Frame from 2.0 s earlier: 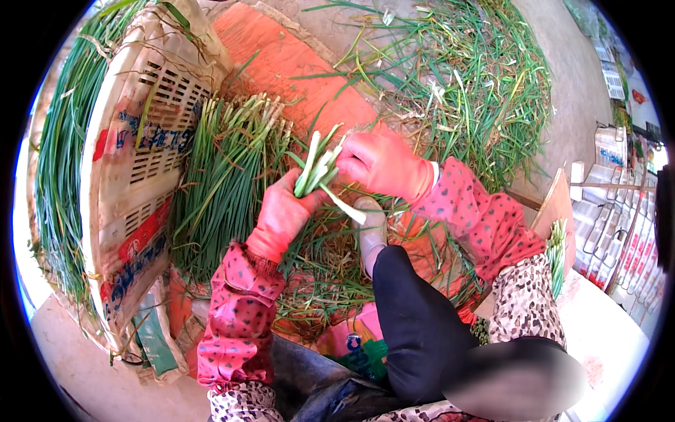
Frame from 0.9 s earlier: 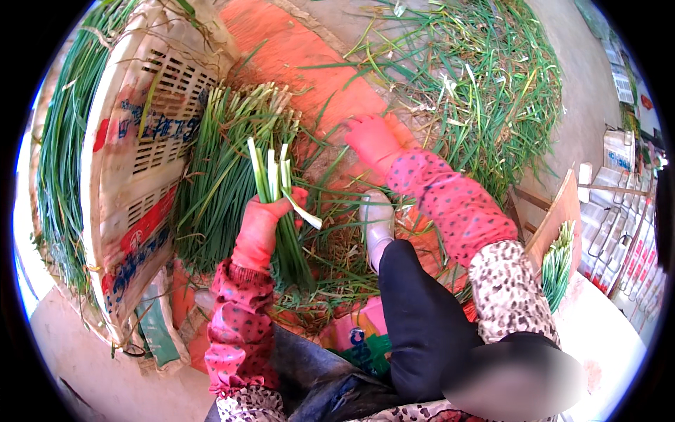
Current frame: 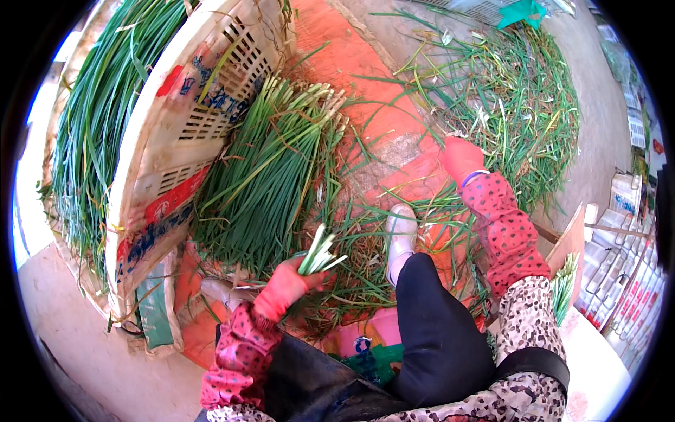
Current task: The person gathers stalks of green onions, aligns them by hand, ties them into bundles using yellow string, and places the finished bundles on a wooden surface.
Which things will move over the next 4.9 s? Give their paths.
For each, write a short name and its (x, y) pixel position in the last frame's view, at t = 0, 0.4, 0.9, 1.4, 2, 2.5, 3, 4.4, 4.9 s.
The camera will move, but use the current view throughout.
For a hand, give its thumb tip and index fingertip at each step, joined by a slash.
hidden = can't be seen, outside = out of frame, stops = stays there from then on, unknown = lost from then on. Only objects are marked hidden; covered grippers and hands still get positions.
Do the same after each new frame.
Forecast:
bunch of green onions: (308, 270) (263, 246) (352, 187) (343, 208) (350, 229) (323, 219) (349, 190) (323, 221) (287, 229)
single green onion stalk: hidden (295, 139) (392, 173) (375, 191) (372, 209) hidden hidden hidden hidden
single green onion stalk: hidden hidden (347, 128) (347, 128) (347, 128) (347, 128) (347, 128) (347, 128) (353, 147)
left hand: (325, 269)/(325, 259) (283, 237)/(285, 235) (366, 193)/(356, 182) (367, 204)/(366, 194) (365, 219)/(366, 211) (340, 214)/(338, 207) (365, 195)/(362, 189) (343, 215)/(340, 204) (312, 208)/(314, 203)
right hand: (430, 148)/(436, 143) (322, 101)/(319, 102) (405, 142)/(402, 151) (382, 200)/(387, 201) (380, 191)/(375, 182) (374, 136)/(375, 133) (398, 144)/(399, 141) (344, 176)/(341, 175) (362, 124)/(360, 126)

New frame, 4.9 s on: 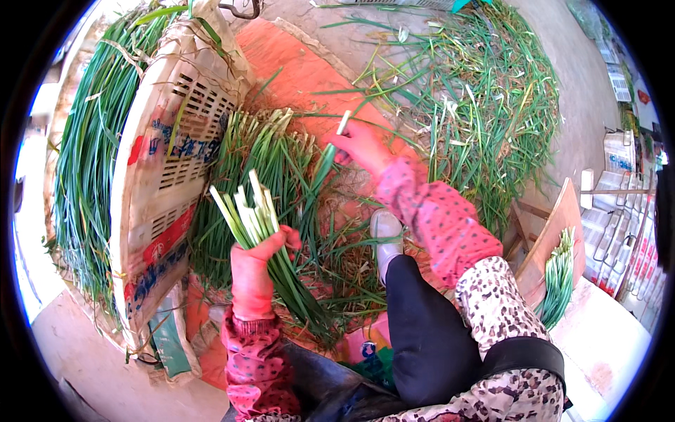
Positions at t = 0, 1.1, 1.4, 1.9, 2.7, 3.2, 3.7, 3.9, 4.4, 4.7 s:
bunch of green onions: (269, 253) (308, 206) (339, 221) (332, 223) (338, 224) (346, 238) (349, 247) (335, 238) (339, 245) (346, 243)
single green onion stalk: (325, 164) (370, 200) (363, 212) (348, 224) hidden hidden hidden hidden hidden hidden
left hand: (288, 231)/(291, 225) (331, 200)/(325, 190) (354, 211)/(357, 198) (343, 213)/(347, 210) (346, 208)/(352, 195) (359, 226)/(364, 210) (355, 219)/(360, 206) (340, 206)/(344, 197) (346, 220)/(353, 201) (348, 219)/(355, 209)
right hand: (330, 140)/(329, 141) (373, 184)/(362, 178) (371, 191)/(365, 184) (356, 169)/(353, 146) (346, 175)/(341, 162) (341, 154)/(332, 136) (342, 166)/(343, 152) (344, 213)/(357, 197) (362, 174)/(363, 177) (334, 205)/(324, 168)

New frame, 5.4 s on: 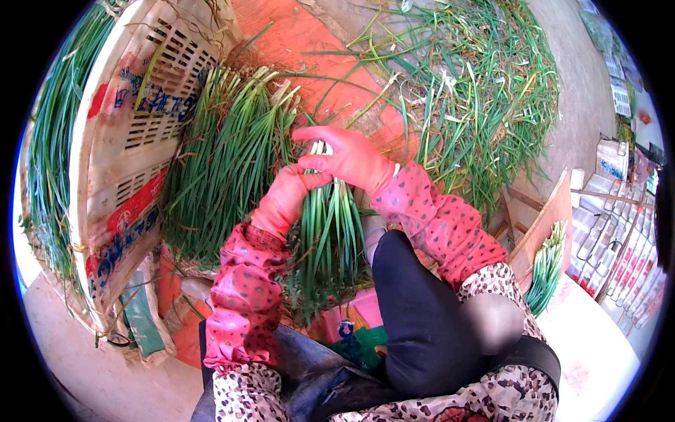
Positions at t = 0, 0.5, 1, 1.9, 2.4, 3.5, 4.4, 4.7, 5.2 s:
bunch of green onions: (327, 209) (329, 204) (305, 271) (267, 380) (279, 386) (297, 398) (268, 393) (271, 375) (257, 406)
left hand: (328, 176)/(331, 168) (295, 200)/(273, 187) (332, 288)/(327, 285) (321, 398)/(332, 381) (314, 405)/(323, 390) (315, 421)/(320, 415) outside/(244, 413) (257, 419)/(249, 412) outside
right hand: (304, 163)/(300, 138) (315, 136)/(335, 126) (263, 144)/(339, 90) (339, 397)/(332, 379) (332, 402)/(329, 389) (306, 359)/(299, 344) (356, 310)/(344, 278) (326, 343)/(311, 324) outside

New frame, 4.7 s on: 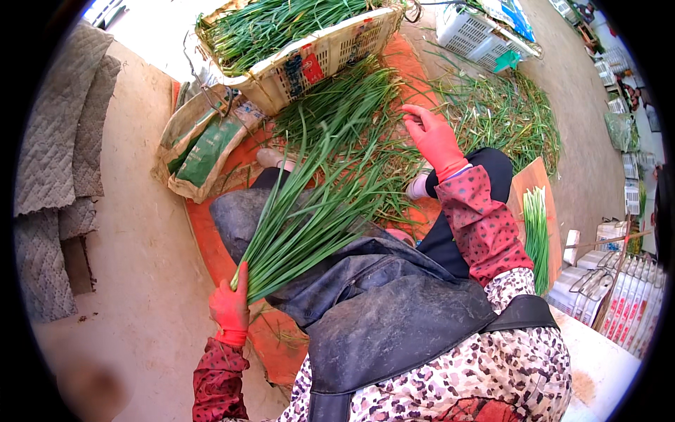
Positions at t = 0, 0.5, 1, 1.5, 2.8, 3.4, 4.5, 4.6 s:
bunch of green onions: (301, 227) (272, 237) (415, 73) (420, 216) (469, 207) (470, 206) (471, 211) (472, 213)
left hand: (234, 292)/(242, 263) (224, 299)/(217, 269) (372, 160)/(382, 164) (382, 236)/(383, 243) (404, 138)/(407, 143) (442, 211)/(440, 221) (444, 185)/(440, 204) (406, 155)/(406, 169)
right hand: (407, 122)/(407, 107) (335, 171)/(334, 132) (380, 194)/(339, 128) (422, 218)/(419, 191) (469, 223)/(486, 199) (473, 216)/(488, 193) (475, 223)/(488, 204) (476, 225)/(489, 206)

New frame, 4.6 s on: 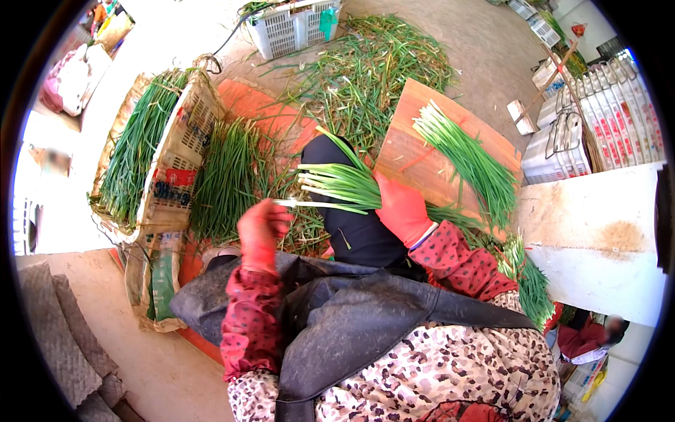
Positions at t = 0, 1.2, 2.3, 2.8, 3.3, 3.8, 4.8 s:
bunch of green onions: (367, 191) (360, 199) (364, 196) (357, 203) (364, 206) stops
left hand: (269, 198)/(280, 207) (297, 196)/(306, 194) (310, 227)/(320, 200) (324, 216)/(323, 215) (292, 235)/(286, 235) (324, 225)/(319, 216) (333, 205)/(336, 205)
right hand: (380, 197)/(378, 172) (381, 197)/(370, 168) (377, 203)/(368, 171) (376, 204)/(360, 173) (379, 205)/(367, 177) (382, 206)/(369, 177) (371, 231)/(367, 195)

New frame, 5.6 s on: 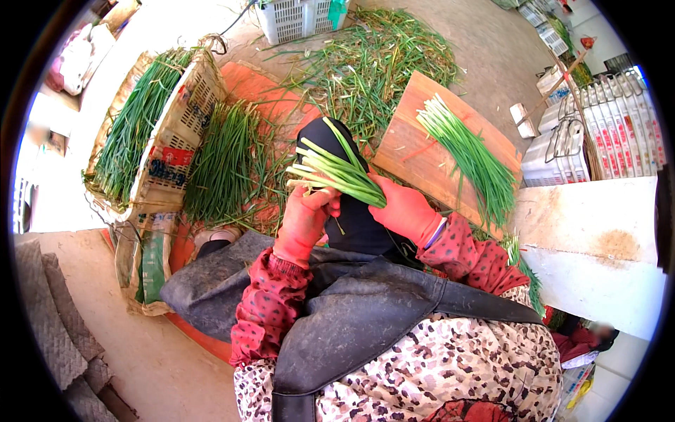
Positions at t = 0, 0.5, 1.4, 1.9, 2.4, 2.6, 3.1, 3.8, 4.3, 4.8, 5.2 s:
bunch of green onions: (365, 189) (374, 209) (458, 138) (453, 136) (464, 135) stops
thin green onion stalk: hidden hidden hidden hidden hidden hidden (266, 136) (284, 138) (278, 158) (278, 173) (270, 174)
left hand: (329, 185)/(332, 183) (256, 171)/(268, 178) (285, 226)/(285, 221) (284, 232)/(284, 229) (250, 164)/(248, 161) (256, 147)/(253, 138) (264, 138)/(264, 137) (268, 128)/(280, 137) (279, 160)/(279, 161) (276, 178)/(275, 167) (268, 177)/(267, 167)
right hand: (372, 207)/(372, 175) (385, 220)/(380, 192) (460, 142)/(473, 123) (447, 126)/(453, 106) (274, 116)/(278, 115) (263, 109)/(270, 105) (261, 110)/(262, 113) (277, 120)/(273, 126) (308, 111)/(312, 113) (266, 143)/(269, 139) (256, 149)/(245, 144)

